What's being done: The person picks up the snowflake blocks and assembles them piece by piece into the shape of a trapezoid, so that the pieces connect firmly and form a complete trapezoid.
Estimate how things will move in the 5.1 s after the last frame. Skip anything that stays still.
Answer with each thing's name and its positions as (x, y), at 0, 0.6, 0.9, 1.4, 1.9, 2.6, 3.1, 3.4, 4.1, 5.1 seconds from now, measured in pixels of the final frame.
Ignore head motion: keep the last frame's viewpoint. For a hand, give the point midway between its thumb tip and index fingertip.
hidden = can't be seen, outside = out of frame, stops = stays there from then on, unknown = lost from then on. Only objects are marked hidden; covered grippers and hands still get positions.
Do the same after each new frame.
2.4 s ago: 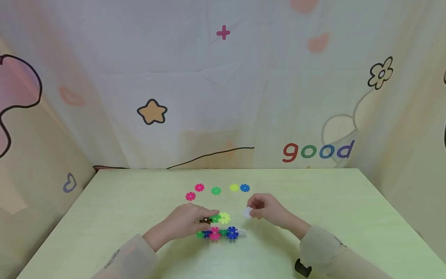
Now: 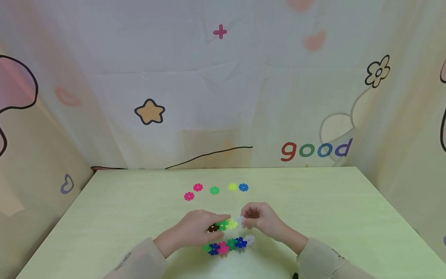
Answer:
multicolored snowflake block chain: (220, 239) (220, 241) (215, 241) (212, 241) (211, 241) (212, 242) (211, 242) (211, 241) (212, 241) (213, 238)
white snowflake block: (240, 222) (238, 223) (234, 223) (233, 226) (233, 227) (233, 228) (233, 228) (233, 228) (233, 226) (233, 222)
light blue snowflake block: (243, 187) (243, 187) (243, 187) (243, 187) (243, 188) (244, 197) (246, 198) (248, 199) (246, 213) (244, 218)
right hand: (242, 215) (240, 214) (244, 198) (245, 184) (243, 186) (244, 192) (247, 193) (248, 194) (246, 206) (244, 210)

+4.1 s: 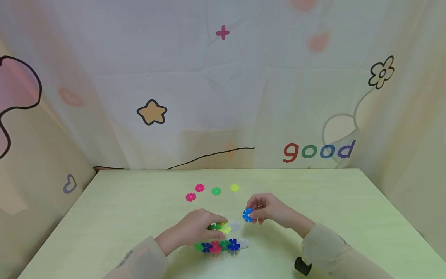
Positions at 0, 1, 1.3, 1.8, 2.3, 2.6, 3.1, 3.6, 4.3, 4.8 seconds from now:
multicolored snowflake block chain: (213, 242) (215, 239) (216, 238) (216, 238) (217, 237) (218, 236) (212, 234) (188, 224) stops
white snowflake block: (234, 227) (235, 223) (236, 223) (234, 224) (232, 222) (233, 221) (227, 218) (201, 208) stops
light blue snowflake block: (248, 215) (246, 219) (247, 220) (244, 221) (241, 220) (241, 221) (235, 217) (209, 205) stops
green snowflake block: (216, 191) (216, 191) (216, 191) (216, 191) (216, 191) (216, 191) (216, 191) (216, 191) (218, 193) (231, 209)
left hand: (229, 224) (229, 222) (230, 221) (230, 222) (228, 220) (233, 219) (227, 217) (204, 208) stops
right hand: (247, 207) (246, 211) (247, 212) (246, 213) (243, 212) (243, 212) (241, 207) (229, 191) (221, 197) (232, 206)

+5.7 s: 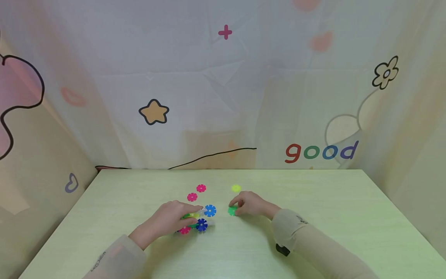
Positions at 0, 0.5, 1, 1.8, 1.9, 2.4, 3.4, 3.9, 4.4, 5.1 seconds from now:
multicolored snowflake block chain: (189, 226) (189, 225) (194, 230) (200, 234) (201, 235) (202, 237) (205, 243) (209, 244) (212, 245) (203, 244)
white snowflake block: (202, 212) (202, 212) (210, 215) (216, 220) (217, 221) (218, 224) (221, 224) (220, 220) (220, 218) hidden
light blue snowflake block: (210, 210) (211, 210) (218, 213) (226, 217) (226, 218) (227, 222) (230, 221) (229, 215) (228, 213) (216, 206)
green snowflake block: (233, 210) (237, 211) (244, 216) (239, 215) (239, 216) (239, 220) (239, 217) (236, 209) (234, 207) (220, 200)
left hand: (203, 211) (204, 212) (211, 213) (217, 217) unknown
right hand: (234, 205) (237, 206) (245, 209) (241, 209) (241, 209) (240, 213) (241, 210) (238, 203) (236, 201) (238, 182)

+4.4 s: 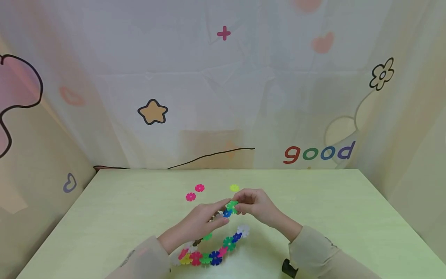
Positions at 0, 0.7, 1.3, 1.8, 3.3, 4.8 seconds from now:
multicolored snowflake block chain: (210, 244) (202, 244) (200, 242) (199, 242) (202, 243) (222, 245)
light blue snowflake block: (226, 212) (214, 205) (211, 204) (210, 204) (211, 204) (217, 201)
green snowflake block: (232, 206) (219, 199) (215, 197) (214, 198) (215, 197) (217, 194)
yellow snowflake block: (234, 188) (234, 188) (236, 193) (239, 201) (232, 199) (224, 200)
left hand: (233, 205) (222, 196) (218, 195) (218, 195) (219, 195) (222, 192)
right hand: (235, 201) (237, 182) (237, 191) (241, 196) (235, 193) (227, 199)

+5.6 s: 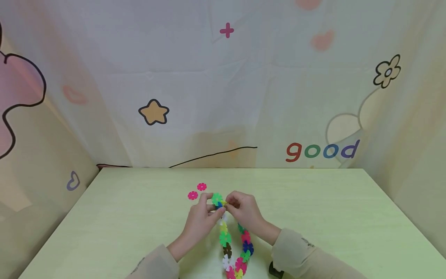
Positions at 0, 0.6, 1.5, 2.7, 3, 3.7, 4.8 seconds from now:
multicolored snowflake block chain: (235, 247) (239, 244) (238, 240) (221, 236) stops
white snowflake block: (224, 217) (224, 218) (219, 225) (198, 224) (193, 224) stops
light blue snowflake block: (219, 206) (218, 207) (215, 218) (192, 219) (186, 218) stops
green snowflake block: (217, 199) (214, 200) (206, 210) (183, 211) (177, 211) (179, 210) (180, 208)
yellow snowflake block: (224, 203) (221, 201) (217, 210) (195, 210) (189, 210) (190, 210) (192, 207)
pink snowflake block: (192, 195) (192, 195) (192, 195) (192, 195) (192, 195) (206, 193) (244, 205)
pink snowflake block: (201, 187) (201, 187) (201, 187) (201, 187) (201, 187) (214, 186) (247, 199)
left hand: (222, 196) (223, 197) (216, 203) (197, 204) (191, 203) (192, 203) (195, 201)
right hand: (227, 200) (225, 198) (229, 204) (220, 196) (205, 194) (208, 195) (244, 200)

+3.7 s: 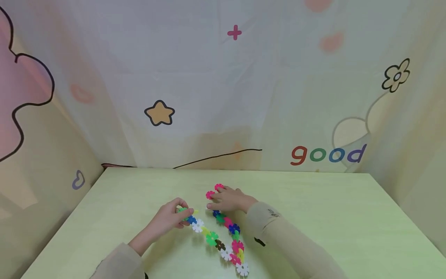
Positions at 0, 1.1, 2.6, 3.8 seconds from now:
multicolored snowflake block chain: (221, 238) (222, 237) (231, 240) (243, 246)
white snowflake block: (198, 226) (199, 224) (209, 223) (220, 227)
light blue snowflake block: (191, 220) (193, 217) (201, 215) (213, 217)
green snowflake block: (183, 212) (184, 209) (197, 209) (208, 211)
yellow snowflake block: (194, 212) (196, 209) (206, 209) (218, 212)
pink snowflake block: (210, 195) (248, 208) (238, 207) (230, 213)
pink snowflake block: (219, 188) (252, 202) hidden hidden
left hand: (196, 205) (199, 203) (211, 205) (221, 207)
right hand: (212, 197) (248, 203) (240, 201) (232, 206)

